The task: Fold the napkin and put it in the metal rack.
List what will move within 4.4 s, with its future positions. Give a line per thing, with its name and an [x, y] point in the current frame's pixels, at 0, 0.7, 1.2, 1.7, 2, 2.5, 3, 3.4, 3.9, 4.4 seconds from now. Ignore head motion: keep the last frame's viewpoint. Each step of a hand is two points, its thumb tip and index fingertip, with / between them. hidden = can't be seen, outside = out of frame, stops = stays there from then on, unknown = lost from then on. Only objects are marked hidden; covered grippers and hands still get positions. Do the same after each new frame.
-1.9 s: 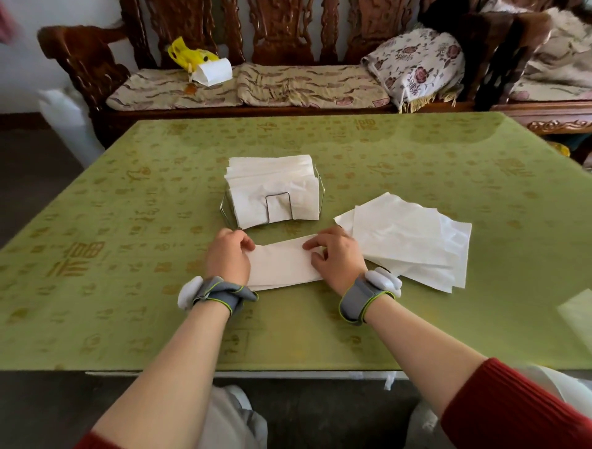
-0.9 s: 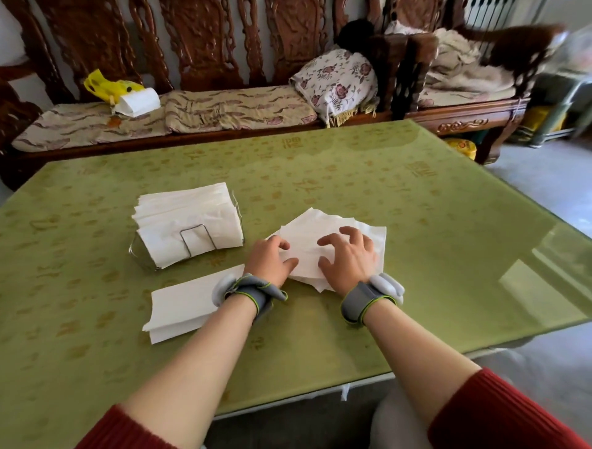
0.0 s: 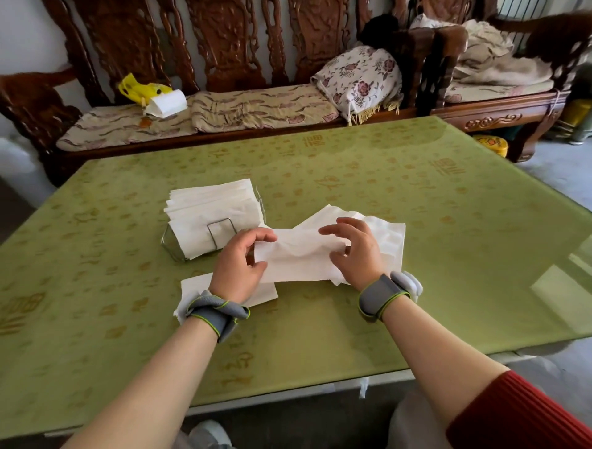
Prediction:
folded white paper napkins: [208, 289] [208, 289] [208, 289] [208, 289] [208, 289] [208, 289] [208, 289] [222, 314] hidden hidden
white paper napkin: [301, 255] [283, 272] [279, 273] [247, 253] [217, 267] [224, 290] [226, 290] [224, 288] [225, 294] [221, 267]
left hand: [258, 266]/[275, 239] [256, 270]/[260, 257] [249, 268]/[252, 259] [213, 234]/[210, 236] [184, 257]/[180, 250] [192, 279]/[196, 273] [198, 284]/[198, 273] [196, 283]/[195, 285] [202, 288]/[197, 282] [204, 275]/[194, 258]
right hand: [339, 254]/[320, 231] [313, 260]/[295, 242] [307, 263]/[298, 252] [288, 237]/[284, 223] [267, 254]/[249, 249] [260, 278]/[251, 269] [256, 280]/[250, 264] [247, 280]/[255, 247] [248, 283]/[265, 240] [256, 256]/[262, 216]

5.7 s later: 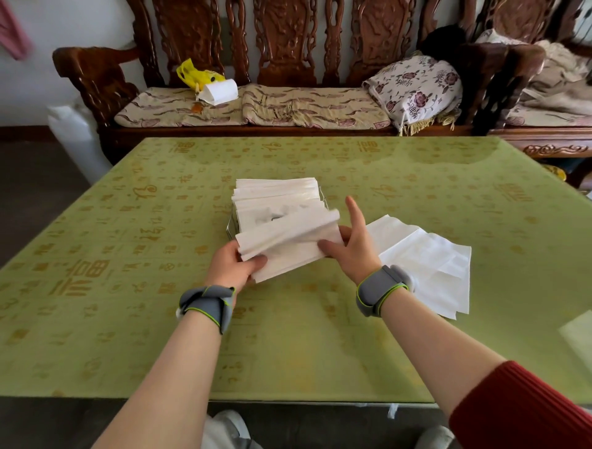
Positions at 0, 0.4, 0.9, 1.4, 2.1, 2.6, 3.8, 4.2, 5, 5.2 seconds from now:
white paper napkin: [290, 243] [282, 206] [282, 195] [282, 208] [283, 213] [280, 211] hidden hidden hidden hidden
left hand: [266, 258]/[260, 243] [245, 214]/[247, 207] [254, 203]/[252, 192] [249, 219]/[251, 215] [252, 215]/[251, 211] [231, 211]/[238, 206] [283, 234]/[293, 227] [367, 279]/[377, 257] [387, 265]/[393, 264] [386, 263]/[395, 261]
right hand: [321, 247]/[342, 201] [318, 205]/[311, 203] [317, 200]/[310, 200] [313, 212]/[324, 214] [311, 212]/[312, 206] [314, 200]/[307, 198] [319, 243]/[310, 227] [392, 274]/[383, 248] [391, 273]/[387, 245] [391, 267]/[388, 246]

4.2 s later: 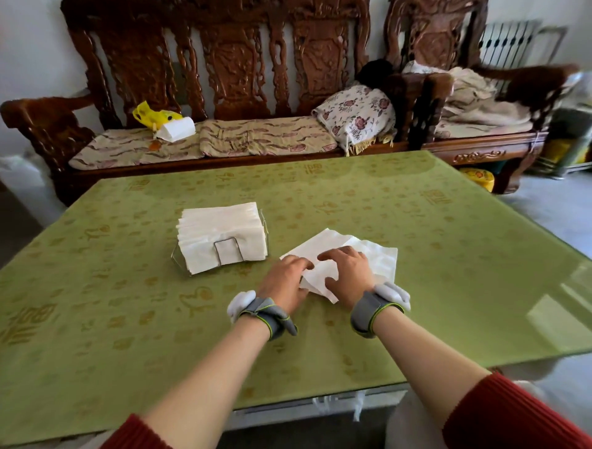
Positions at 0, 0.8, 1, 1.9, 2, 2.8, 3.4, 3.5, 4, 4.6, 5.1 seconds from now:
white paper napkin: [314, 248] [319, 244] [316, 246] [283, 285] [276, 291] [258, 297] [232, 288] [234, 293] [239, 298] [218, 303] [218, 303]
white paper napkin: [372, 260] [372, 260] [372, 260] [372, 260] [372, 260] [372, 260] [372, 260] [372, 260] [372, 260] [324, 272] [326, 273]
left hand: [303, 288]/[312, 267] [321, 273]/[329, 272] [322, 272]/[332, 268] [231, 302]/[261, 299] [224, 305]/[256, 306] [246, 305]/[245, 296] [198, 276]/[197, 262] [197, 287]/[196, 270] [207, 292]/[213, 290] [307, 267]/[306, 252] [313, 275]/[319, 260]
right hand: [326, 281]/[318, 258] [327, 280]/[323, 255] [327, 275]/[323, 256] [312, 283]/[305, 271] [301, 296]/[293, 279] [268, 295]/[266, 271] [265, 269]/[258, 255] [268, 273]/[257, 269] [265, 280]/[252, 276] [329, 276]/[325, 256] [328, 275]/[326, 253]

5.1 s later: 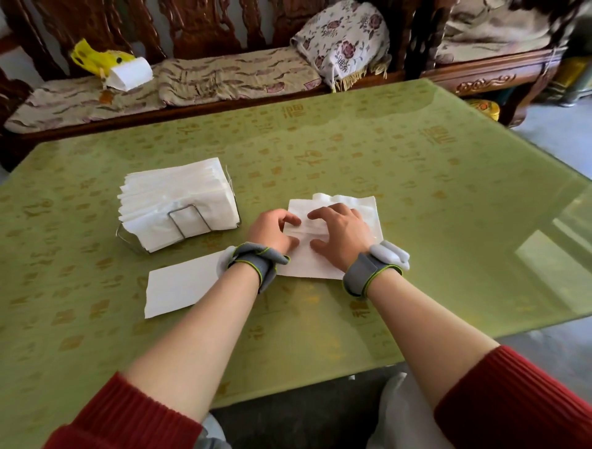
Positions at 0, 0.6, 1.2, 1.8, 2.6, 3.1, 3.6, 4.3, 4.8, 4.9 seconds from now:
white paper napkin: [310, 239] [304, 237] [250, 228] [147, 295] [118, 322] stops
white paper napkin: hidden [354, 213] [354, 213] [354, 213] [354, 213] [344, 206] [308, 216] [291, 225] [285, 238] [278, 241]
left hand: [295, 241]/[301, 223] [292, 217]/[297, 213] [209, 200]/[213, 202] [149, 269]/[152, 264] [222, 266]/[227, 254] [295, 235]/[308, 218] [282, 215]/[281, 218] [245, 224]/[236, 220] [243, 237]/[245, 220] [240, 238]/[239, 229]
right hand: [312, 240]/[310, 214] [313, 223]/[311, 217] [293, 212]/[285, 197] [241, 254]/[227, 256] [267, 250]/[251, 241] [317, 245]/[308, 206] [315, 236]/[314, 194] [307, 221]/[335, 193] [309, 229]/[302, 209] [303, 229]/[295, 218]

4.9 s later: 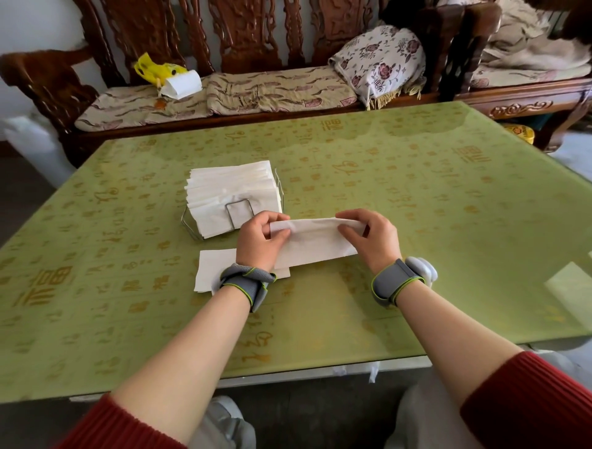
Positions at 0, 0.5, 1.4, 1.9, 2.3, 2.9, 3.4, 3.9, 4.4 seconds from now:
white paper napkin: [313, 241] [290, 233] [263, 263] [262, 263] [260, 275] [259, 243] [257, 231] [245, 191] [249, 209]
left hand: [288, 230]/[289, 222] [252, 224]/[246, 221] [217, 256]/[220, 256] [216, 258]/[219, 248] [219, 275]/[212, 257] [219, 246]/[206, 241] [223, 245]/[213, 243] [206, 193]/[201, 184] [206, 211]/[206, 201]
right hand: [343, 227]/[337, 218] [316, 220]/[316, 216] [278, 248]/[267, 250] [267, 255]/[272, 236] [253, 279]/[268, 243] [281, 239]/[274, 230] [266, 229]/[257, 225] [260, 182]/[255, 179] [273, 202]/[275, 203]

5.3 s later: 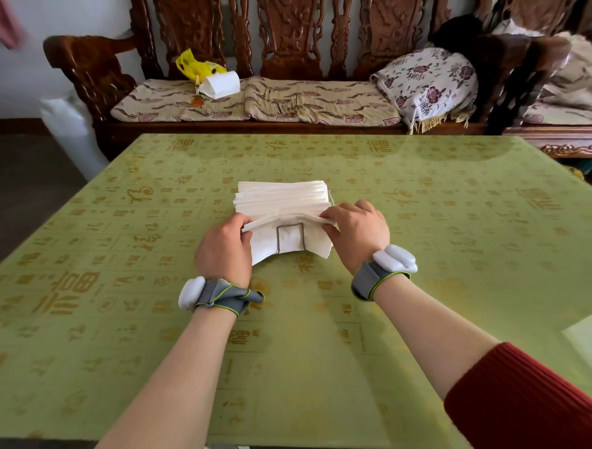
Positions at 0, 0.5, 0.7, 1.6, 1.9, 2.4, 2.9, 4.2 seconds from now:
left hand: [246, 232]/[248, 220] [249, 227]/[249, 218] [251, 222]/[253, 219] [259, 179]/[263, 178] [248, 185]/[253, 190] [259, 235]/[259, 179] [268, 237]/[262, 194] [284, 197]/[264, 179]
right hand: [327, 221]/[323, 218] [319, 220]/[314, 212] [316, 211]/[313, 205] [278, 192]/[287, 170] [283, 192]/[295, 180] [303, 233]/[294, 175] [314, 232]/[309, 192] [288, 201]/[302, 177]

